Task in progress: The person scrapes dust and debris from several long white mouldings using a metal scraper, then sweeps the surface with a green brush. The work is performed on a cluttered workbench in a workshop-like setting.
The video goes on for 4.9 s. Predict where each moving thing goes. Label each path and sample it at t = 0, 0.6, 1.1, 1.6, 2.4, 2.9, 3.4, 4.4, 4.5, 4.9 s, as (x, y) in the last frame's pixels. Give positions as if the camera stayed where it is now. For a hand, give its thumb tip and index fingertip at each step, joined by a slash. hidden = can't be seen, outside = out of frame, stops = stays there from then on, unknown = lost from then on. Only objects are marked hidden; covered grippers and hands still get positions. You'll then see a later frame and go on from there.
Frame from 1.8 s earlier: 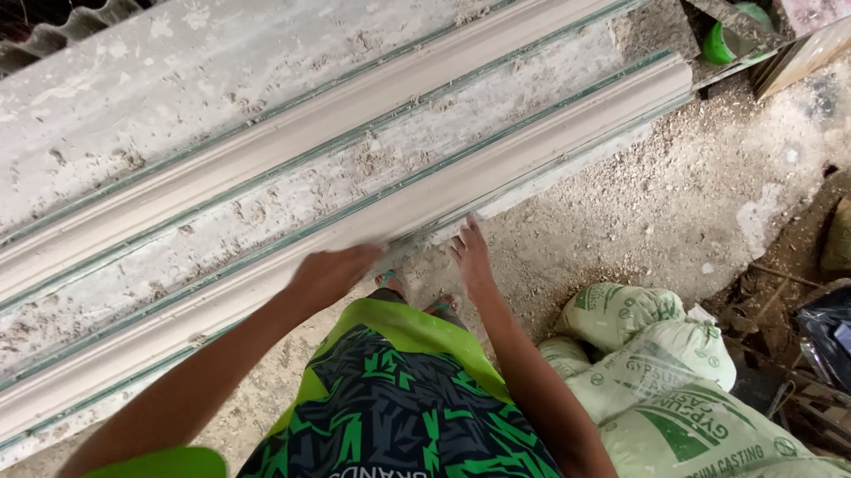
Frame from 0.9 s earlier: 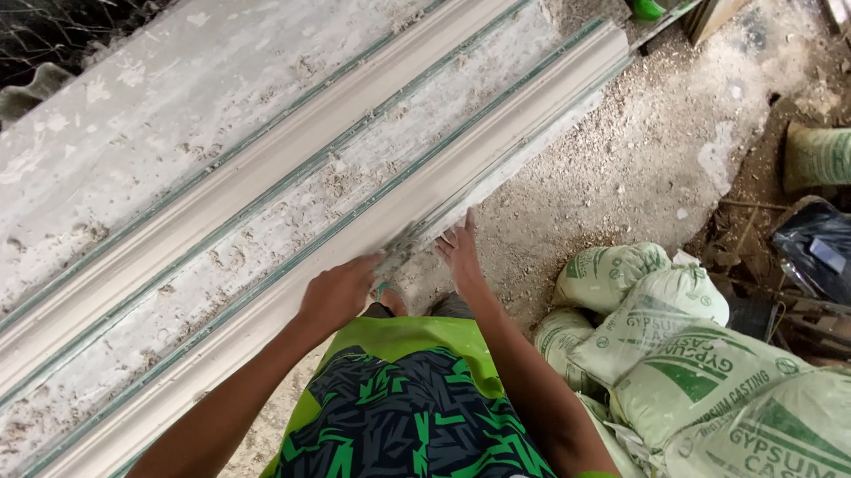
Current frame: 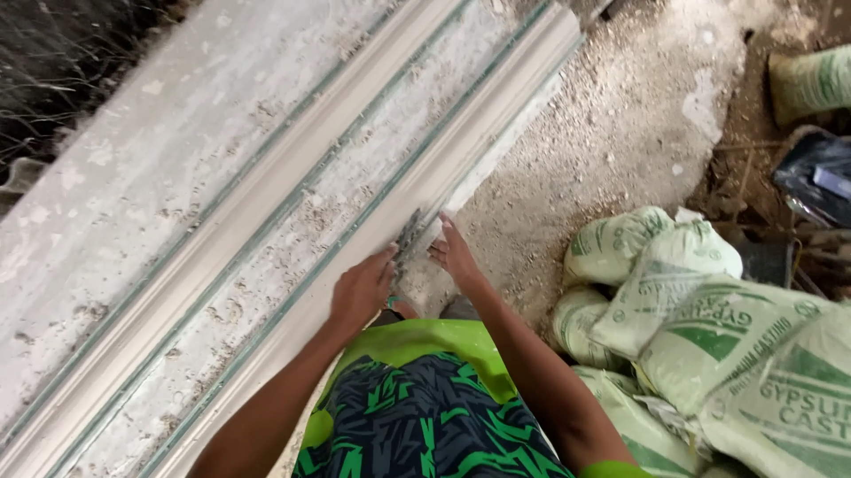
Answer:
metal scraper with purple handle: (406, 240) (410, 239) (419, 232) (415, 230) (461, 173) (414, 229) (544, 73) (586, 47) (583, 46) (548, 91)
left hand: (388, 267)/(390, 249) (393, 261)/(396, 247) (403, 251)/(405, 234) (402, 252)/(404, 237) (454, 193)/(459, 177) (402, 253)/(399, 241) (538, 95)/(539, 81) (571, 72)/(581, 62) (575, 76)/(587, 67) (533, 125)/(548, 100)
right hand: (447, 222)/(444, 215) (448, 222)/(445, 216) (446, 222)/(441, 212) (448, 224)/(445, 214) (444, 218)/(441, 209) (449, 217)/(443, 211) (496, 202)/(486, 196) (599, 52)/(568, 58) (600, 58)/(570, 67) (584, 71)/(556, 72)

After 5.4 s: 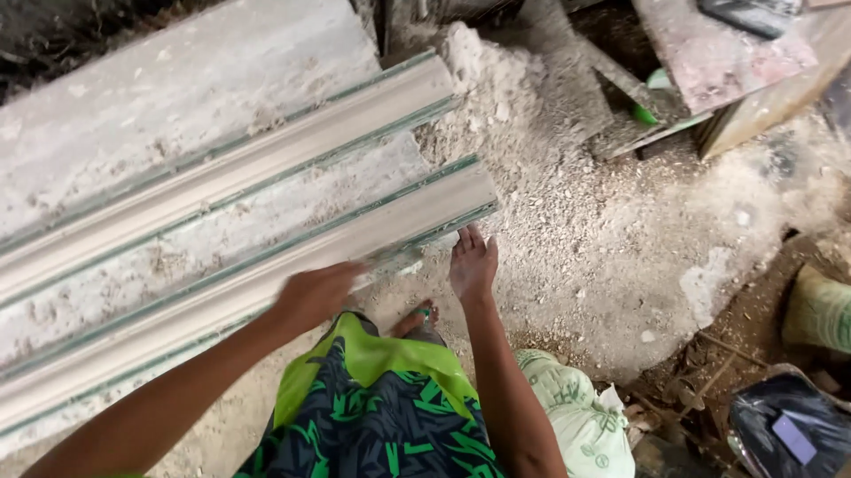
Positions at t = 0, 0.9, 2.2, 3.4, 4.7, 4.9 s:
metal scraper with purple handle: (380, 262) (479, 221) (351, 170) outside outside outside
left hand: (345, 288)/(366, 268) (467, 247)/(466, 238) (354, 176)/(361, 182) outside outside outside
right hand: (493, 238)/(472, 224) (497, 236)/(468, 223) (545, 263)/(535, 252) outside/(25, 472) outside outside

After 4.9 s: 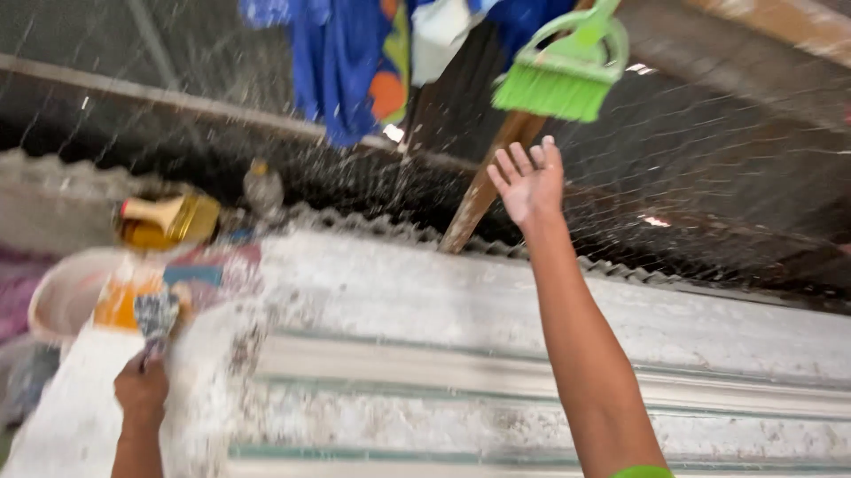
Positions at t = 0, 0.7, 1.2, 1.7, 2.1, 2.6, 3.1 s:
green hand brush: (564, 64) (584, 73) (399, 343) (148, 413) (327, 418) (350, 413) (241, 282)
left hand: (154, 353)/(153, 341) (551, 102)/(509, 71) (391, 342)/(401, 344) (158, 412)/(113, 399) (318, 400)/(316, 410) (348, 412)/(341, 386) (239, 292)/(239, 275)
right hand: (548, 140)/(533, 152) (581, 112)/(574, 105) (410, 348)/(398, 339) (387, 424)/(385, 415) (424, 427)/(428, 414) (439, 431)/(450, 412) (446, 459)/(450, 429)

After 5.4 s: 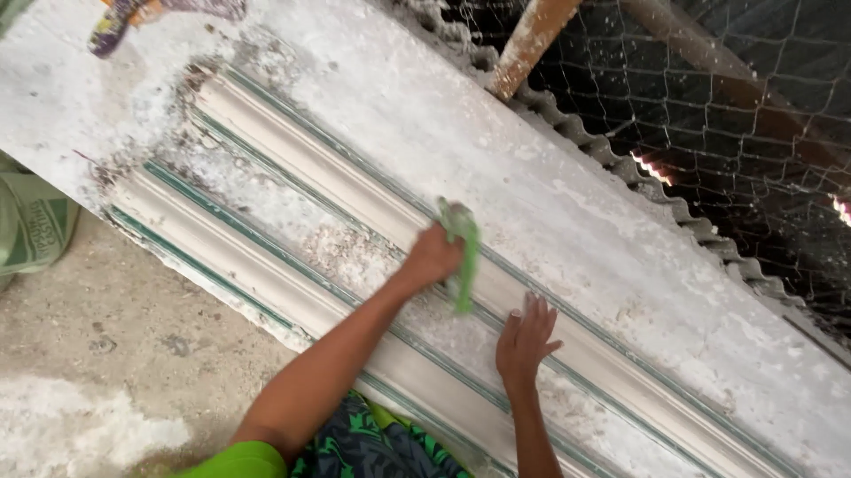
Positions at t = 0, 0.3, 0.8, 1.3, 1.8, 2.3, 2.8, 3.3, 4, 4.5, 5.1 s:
green hand brush: (461, 252) (259, 118) (199, 161) (269, 212) (282, 214) (184, 157) (114, 215) (9, 137) (45, 95) (140, 118) (309, 235)
left hand: (445, 235)/(446, 217) (292, 125)/(298, 139) (203, 157)/(204, 143) (271, 232)/(247, 201) (299, 238)/(282, 225) (185, 182)/(197, 184) (97, 220)/(117, 218) (22, 169)/(38, 182) (49, 113)/(58, 101) (153, 126)/(162, 123) (303, 238)/(313, 236)
right hand: (519, 316)/(530, 298) (508, 324)/(520, 305) (489, 348)/(510, 329) (489, 352)/(514, 335) (490, 347)/(512, 325) (449, 355)/(466, 331) (309, 342)/(332, 322) (283, 346)/(310, 327) (281, 351)/(313, 334) (310, 363)/(339, 344) (389, 381)/(410, 365)

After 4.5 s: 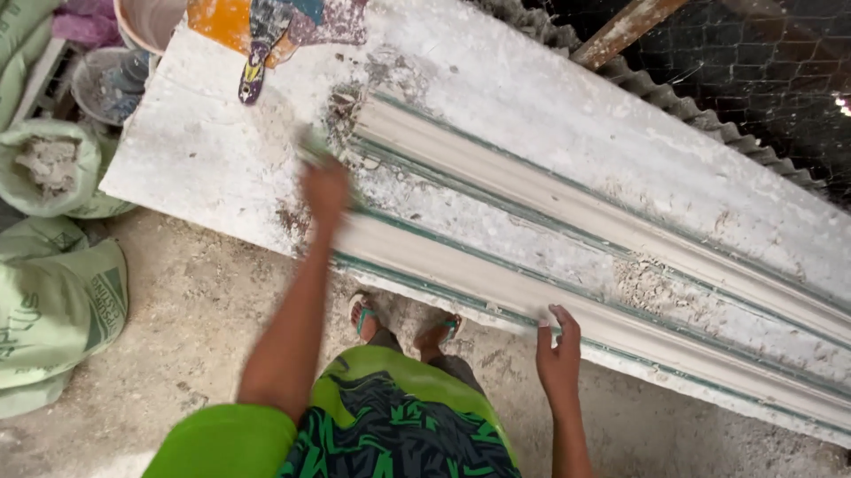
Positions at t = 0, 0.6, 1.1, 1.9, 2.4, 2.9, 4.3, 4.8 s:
green hand brush: (323, 159) (480, 227) (400, 307) (467, 271) (443, 215) (476, 263) (750, 339) (699, 323)
left hand: (343, 163)/(334, 159) (482, 231)/(478, 228) (401, 323)/(384, 320) (473, 292)/(435, 270) (504, 296)/(511, 272) (479, 304)/(460, 296) (750, 339)/(744, 312) (697, 314)/(681, 287)
right hand: (544, 327)/(548, 308) (588, 327)/(592, 311) (645, 371)/(640, 346) (711, 379)/(698, 355) (695, 352)/(692, 331) (683, 344)/(684, 327) (755, 349)/(764, 326) (773, 336)/(781, 316)

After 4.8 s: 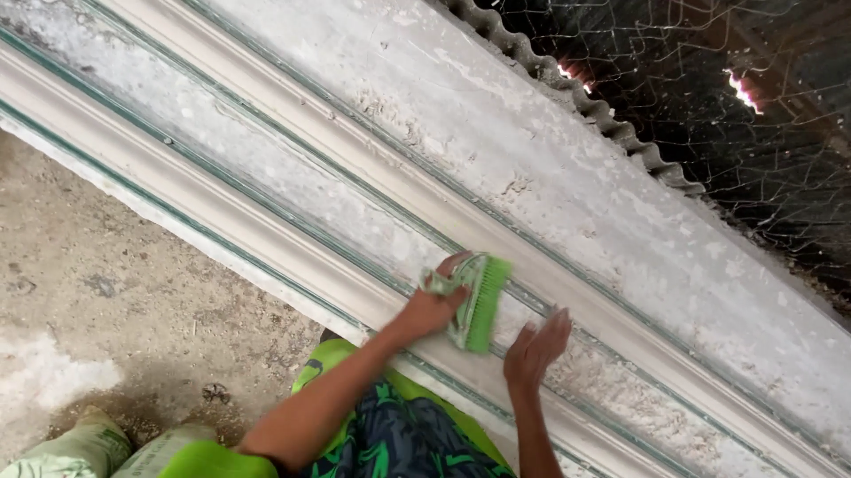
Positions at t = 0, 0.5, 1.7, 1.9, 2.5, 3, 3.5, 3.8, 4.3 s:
green hand brush: (473, 299) (422, 189) (510, 122) (611, 182) (732, 242) (632, 283) (552, 270) (510, 212) (464, 205)
left hand: (469, 285)/(472, 254) (437, 223)/(434, 189) (521, 144)/(522, 127) (609, 180)/(618, 161) (725, 250)/(732, 231) (635, 275)/(629, 273) (555, 272)/(550, 260) (506, 223)/(502, 199) (470, 231)/(446, 224)
right hand: (533, 327)/(561, 310) (540, 262)/(562, 249) (559, 253)/(583, 239) (579, 269)/(599, 254) (685, 335)/(704, 321) (693, 342)/(702, 324) (694, 340)/(697, 318) (706, 381)/(712, 360) (679, 401)/(685, 383)

